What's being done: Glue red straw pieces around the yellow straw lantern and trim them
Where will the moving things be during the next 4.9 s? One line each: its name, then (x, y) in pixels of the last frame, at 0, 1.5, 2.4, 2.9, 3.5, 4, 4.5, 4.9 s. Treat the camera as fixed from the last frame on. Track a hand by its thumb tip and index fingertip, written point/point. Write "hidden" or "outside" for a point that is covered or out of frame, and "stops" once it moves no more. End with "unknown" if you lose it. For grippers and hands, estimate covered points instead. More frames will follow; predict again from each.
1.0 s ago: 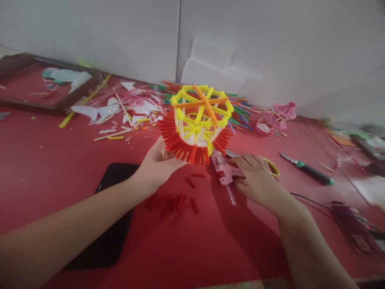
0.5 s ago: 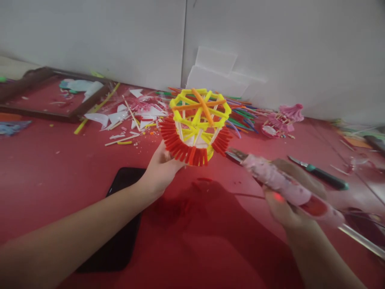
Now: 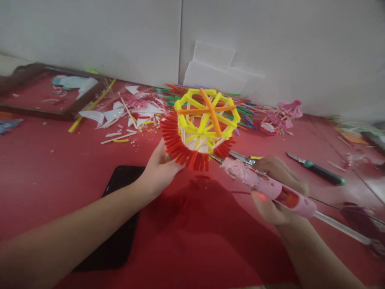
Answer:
yellow straw lantern with red fringe: (202, 128) (198, 126) (197, 126) (197, 125) (196, 124) (195, 122) (178, 115) (180, 114)
pink hot glue gun: (265, 185) (268, 192) (266, 192) (268, 189) (269, 188) (269, 188) (239, 171) (232, 174)
left hand: (206, 158)/(195, 142) (203, 157)/(194, 134) (205, 157)/(192, 133) (202, 156)/(190, 132) (202, 157)/(188, 132) (204, 160)/(190, 135) (191, 147)/(178, 136) (195, 152)/(179, 136)
right hand: (253, 182)/(254, 184) (258, 187)/(261, 194) (257, 186)/(258, 190) (256, 186)/(256, 181) (258, 185)/(260, 185) (258, 184)/(256, 179) (246, 174)/(238, 166) (216, 196)/(220, 197)

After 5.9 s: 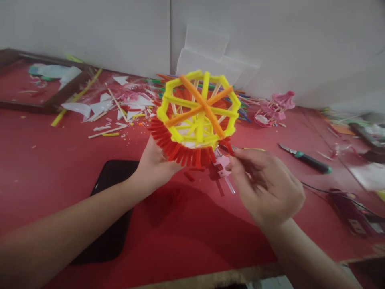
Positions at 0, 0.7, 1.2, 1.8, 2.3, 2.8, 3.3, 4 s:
yellow straw lantern with red fringe: (196, 119) (201, 122) (199, 122) (202, 124) (203, 124) (206, 124) (179, 106) (184, 109)
short red straw piece: hidden hidden hidden hidden hidden hidden (179, 185) (194, 178)
left hand: (209, 159)/(197, 120) (209, 160)/(192, 118) (208, 162)/(198, 120) (209, 169)/(196, 154) (208, 170)/(194, 157) (209, 171)/(200, 145) (191, 146)/(174, 133) (195, 151)/(182, 122)
right hand: (234, 162)/(230, 156) (232, 159)/(220, 155) (231, 157)/(228, 153) (233, 161)/(228, 159) (235, 162)/(233, 167) (233, 163)/(232, 170) (186, 191)/(180, 186) (210, 176)/(197, 179)

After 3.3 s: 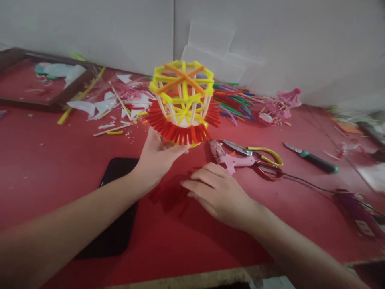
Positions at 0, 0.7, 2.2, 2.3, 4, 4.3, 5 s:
yellow straw lantern with red fringe: (183, 104) (188, 106) (205, 120) (205, 120) (210, 123) (210, 123) (184, 102)
short red straw piece: (183, 183) (198, 176) (229, 149) (229, 150) (230, 153) (230, 153) hidden
left hand: (195, 144)/(178, 130) (199, 149)/(186, 119) (218, 163)/(212, 129) (215, 164)/(213, 137) (219, 167)/(200, 146) (221, 164)/(201, 141) (195, 146)/(185, 128)
right hand: (190, 189)/(183, 184) (214, 174)/(201, 177) (236, 156)/(235, 152) (236, 157)/(235, 154) (233, 160)/(234, 168) (236, 161)/(236, 160) (190, 189)/(174, 192)

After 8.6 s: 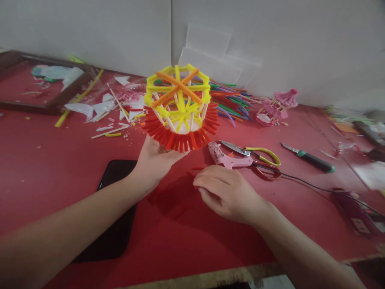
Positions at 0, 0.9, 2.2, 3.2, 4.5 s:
yellow straw lantern with red fringe: (180, 108) (199, 121) (199, 121) (204, 125) (208, 126)
short red straw piece: (196, 187) (227, 154) (225, 152) (222, 163) hidden
left hand: (194, 149)/(186, 136) (215, 165)/(201, 121) (214, 163)/(207, 129) (215, 166)/(209, 145) (217, 171)/(210, 139)
right hand: (202, 187)/(193, 189) (231, 163)/(231, 161) (232, 157)/(231, 153) (231, 167)/(225, 170) (232, 174)/(226, 157)

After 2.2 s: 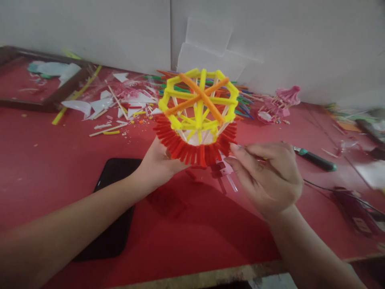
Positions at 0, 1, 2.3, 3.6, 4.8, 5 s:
yellow straw lantern with red fringe: (197, 117) (203, 121) (206, 123) (206, 123) (174, 103) (182, 110)
pink hot glue gun: (226, 166) (226, 166) (226, 166) (226, 166) (300, 119) (273, 129)
short red straw piece: (224, 150) (221, 161) hidden hidden hidden hidden
left hand: (212, 161)/(206, 126) (213, 164)/(208, 142) (216, 169)/(208, 137) (214, 167)/(203, 138) (189, 140)/(172, 125) (192, 144)/(176, 130)
right hand: (231, 155)/(230, 151) (230, 165)/(223, 168) (230, 172)/(225, 155) (229, 174)/(225, 160) (270, 140)/(270, 133) (274, 148)/(269, 136)

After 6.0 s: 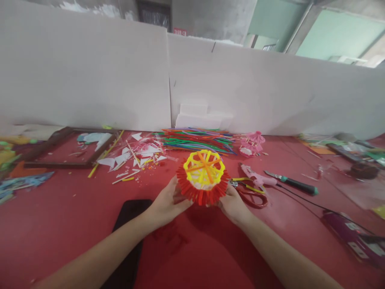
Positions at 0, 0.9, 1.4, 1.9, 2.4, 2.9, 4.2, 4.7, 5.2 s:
yellow straw lantern with red fringe: (203, 177) (218, 171) (217, 173) (216, 176) (216, 167) (207, 174) (199, 171) (202, 175) (203, 178)
left hand: (194, 199)/(191, 177) (195, 181)/(203, 179) (197, 175)/(198, 170) (182, 162)/(190, 171) (206, 184)/(195, 175) (202, 182)/(194, 173) (190, 174)/(187, 166) unknown
right hand: (207, 192)/(207, 189) (219, 182)/(217, 178) unknown

